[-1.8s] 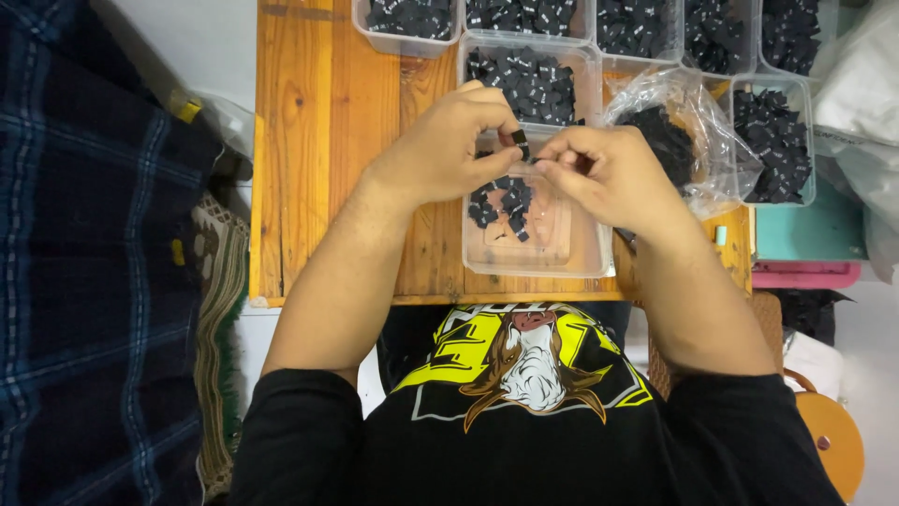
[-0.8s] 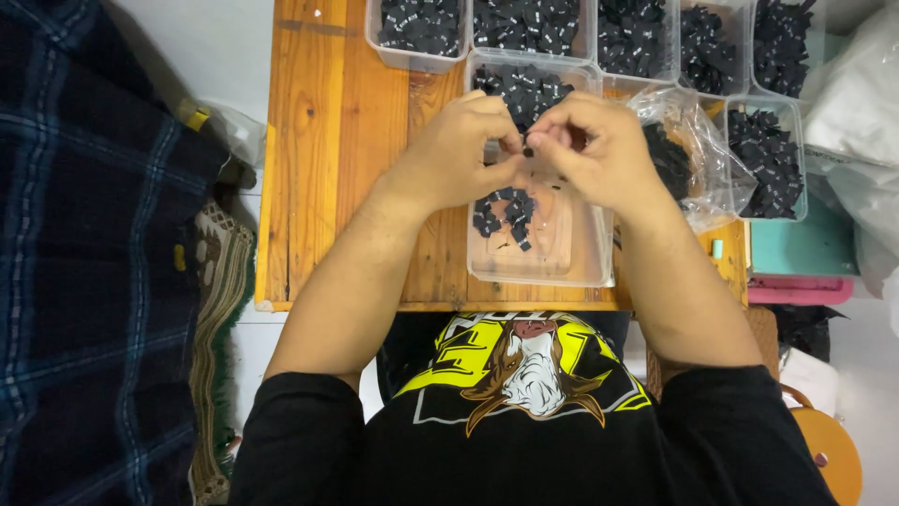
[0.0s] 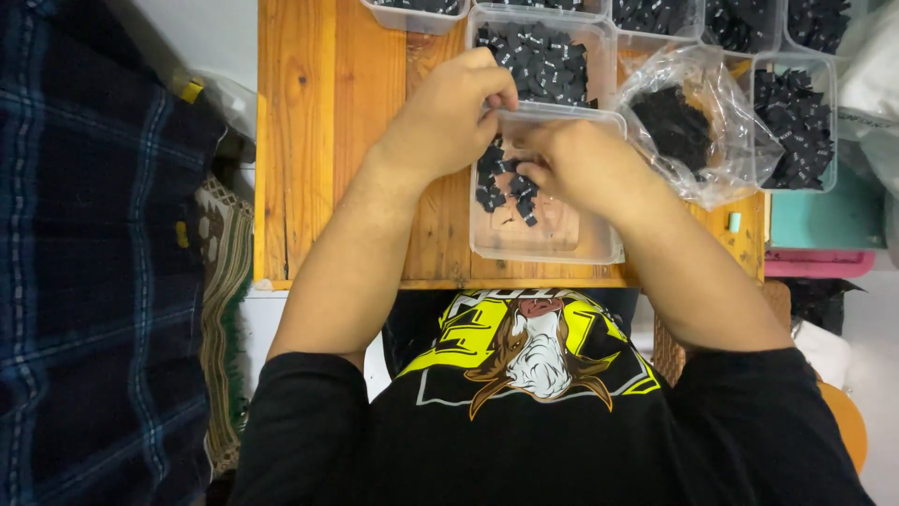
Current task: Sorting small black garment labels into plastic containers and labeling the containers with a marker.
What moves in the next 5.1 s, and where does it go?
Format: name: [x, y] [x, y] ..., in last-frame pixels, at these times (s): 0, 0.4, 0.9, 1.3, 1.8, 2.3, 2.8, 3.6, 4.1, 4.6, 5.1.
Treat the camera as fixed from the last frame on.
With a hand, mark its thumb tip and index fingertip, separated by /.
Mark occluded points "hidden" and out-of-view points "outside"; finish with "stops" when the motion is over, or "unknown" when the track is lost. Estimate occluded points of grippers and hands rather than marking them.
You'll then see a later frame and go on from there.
small black garment label: hidden hidden [532, 138] [526, 135] [569, 71] hidden hidden hidden hidden hidden hidden
left hand: [485, 110]/[507, 115] [497, 113]/[510, 118] [526, 144]/[509, 147] [532, 149]/[510, 149] [515, 111]/[509, 115] [491, 105]/[507, 106] [539, 159]/[537, 138] [513, 109]/[517, 91] [507, 109]/[509, 94] [521, 94]/[512, 101] [527, 119]/[524, 122]
right hand: [523, 171]/[523, 154] [533, 161]/[541, 161] [565, 152]/[553, 152] [541, 143]/[542, 148] [566, 80]/[566, 62] [550, 163]/[556, 167] [540, 159]/[555, 150] [580, 59]/[582, 67] [512, 172]/[510, 160] [524, 144]/[527, 137] [539, 127]/[544, 124]

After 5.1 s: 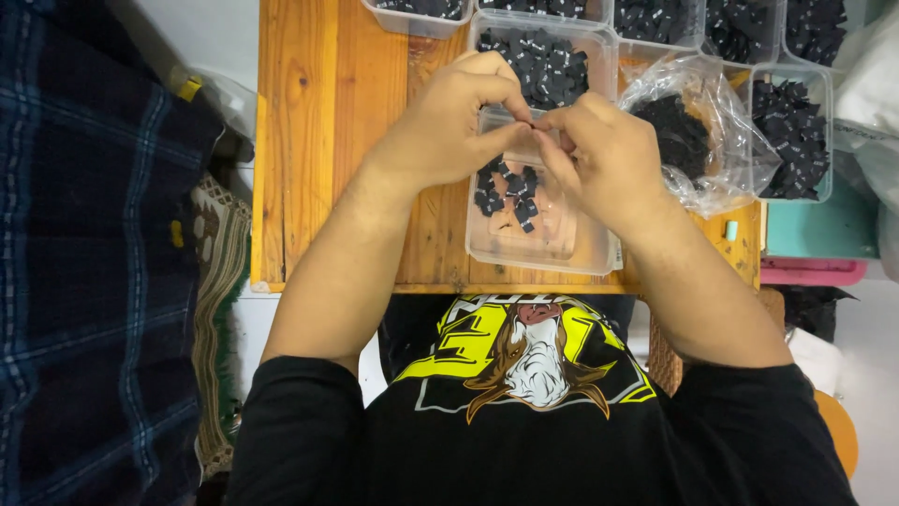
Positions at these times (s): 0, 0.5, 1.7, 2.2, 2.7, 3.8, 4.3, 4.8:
left hand: [529, 125]/[526, 128] [531, 121]/[527, 127] [496, 115]/[509, 106] [496, 111]/[509, 108] [532, 146]/[532, 133] [476, 109]/[509, 111] [507, 112]/[513, 121] [523, 126]/[516, 129]
right hand: [540, 133]/[545, 130] [547, 134]/[549, 134] [519, 170]/[523, 163] [524, 173]/[535, 185] [544, 133]/[540, 134] [523, 207]/[507, 185] [536, 169]/[539, 169] [568, 105]/[563, 112]

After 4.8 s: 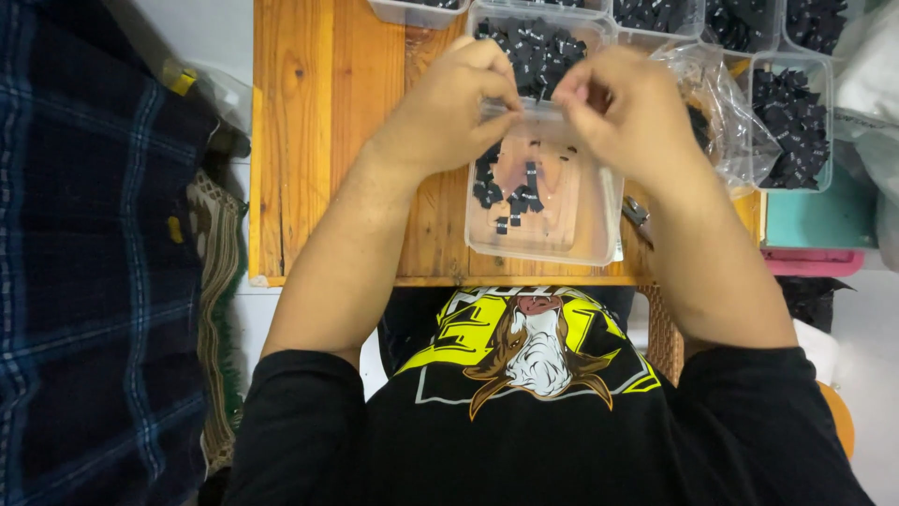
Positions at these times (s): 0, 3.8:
left hand: [524, 116]/[517, 119] [363, 454]/[371, 384]
right hand: [569, 95]/[564, 102] [567, 162]/[560, 154]

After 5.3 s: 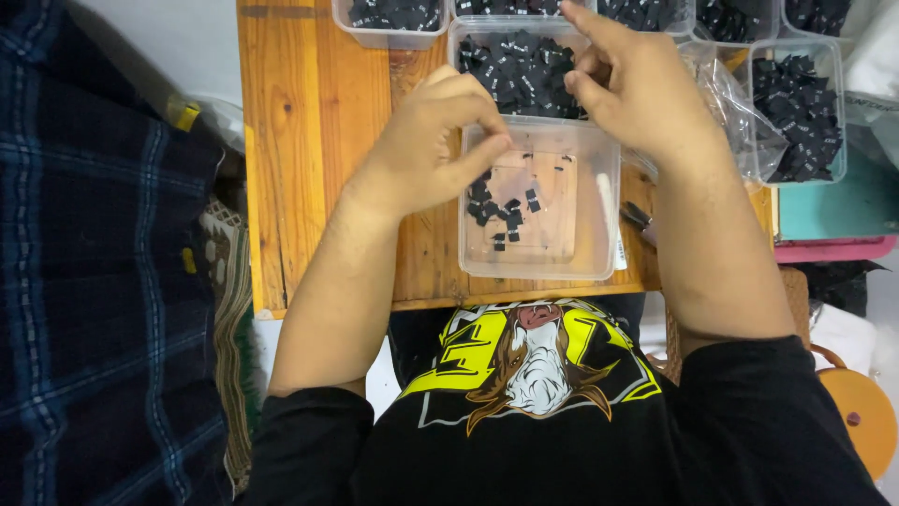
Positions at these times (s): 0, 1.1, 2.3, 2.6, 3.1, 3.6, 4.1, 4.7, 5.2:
small black garment label: hidden hidden hidden hidden hidden hidden [533, 204] [533, 197] [522, 178]
left hand: [513, 137]/[499, 152] [514, 146]/[507, 138] [510, 138]/[500, 155] [502, 123]/[506, 118] [501, 124]/[505, 123] [536, 180]/[529, 172] [536, 184]/[522, 178] [521, 173]/[526, 165] [523, 189]/[538, 159]
right hand: [575, 76]/[565, 6] [535, 184]/[523, 182] [530, 137]/[528, 135] [567, 68]/[570, 75] [548, 183]/[540, 182] [536, 166]/[545, 167] [580, 101]/[576, 108] [550, 197]/[528, 187] [537, 185]/[545, 177]

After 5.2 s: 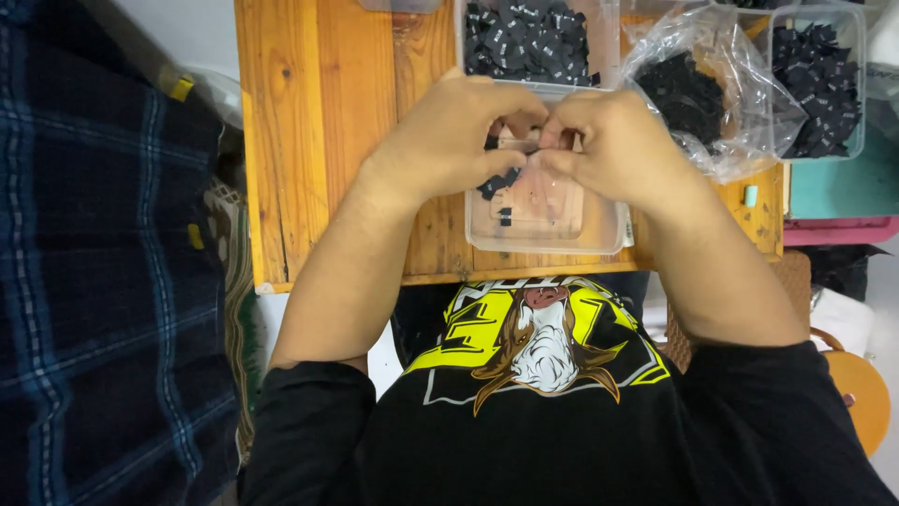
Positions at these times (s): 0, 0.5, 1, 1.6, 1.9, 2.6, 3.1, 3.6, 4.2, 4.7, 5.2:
small black garment label: [506, 216] [506, 216] [506, 216] [506, 216] [506, 216] [506, 216] [506, 216] [506, 216] [505, 224] [529, 122] [557, 81]
left hand: [530, 160]/[546, 128] [536, 158]/[555, 130] [529, 131]/[550, 115] [518, 108]/[530, 101] [516, 109]/[529, 100] [529, 130]/[526, 129] [531, 125]/[524, 124] [520, 109]/[516, 99] [493, 104]/[513, 95] [529, 125]/[521, 125] [520, 111]/[514, 117]
right hand: [544, 158]/[553, 149] [534, 164]/[553, 151] [572, 87]/[582, 80] [535, 169]/[521, 164] [536, 165]/[527, 167] [549, 155]/[589, 156] [554, 116]/[559, 121] [578, 48]/[584, 26] [521, 219]/[508, 216] [520, 125]/[528, 122] [562, 87]/[562, 88]

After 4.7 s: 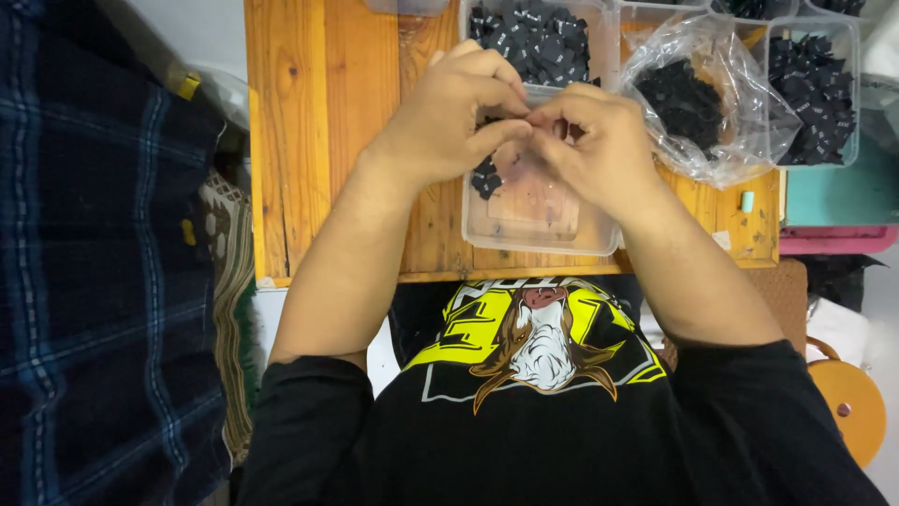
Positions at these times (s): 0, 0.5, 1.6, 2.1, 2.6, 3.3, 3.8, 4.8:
small black garment label: [531, 122] [559, 84] hidden hidden hidden hidden hidden hidden
left hand: [531, 126]/[522, 127] [522, 113]/[516, 118] [501, 91]/[506, 89] [517, 117]/[509, 116] [514, 94]/[513, 90] [496, 92]/[503, 91] [494, 91]/[499, 91] [516, 113]/[503, 120]
right hand: [522, 127]/[529, 124] [563, 91]/[563, 92] [501, 169]/[497, 165] [527, 120]/[531, 121] [539, 83]/[541, 85] [513, 162]/[514, 166] [511, 164]/[509, 167] [526, 125]/[535, 124]

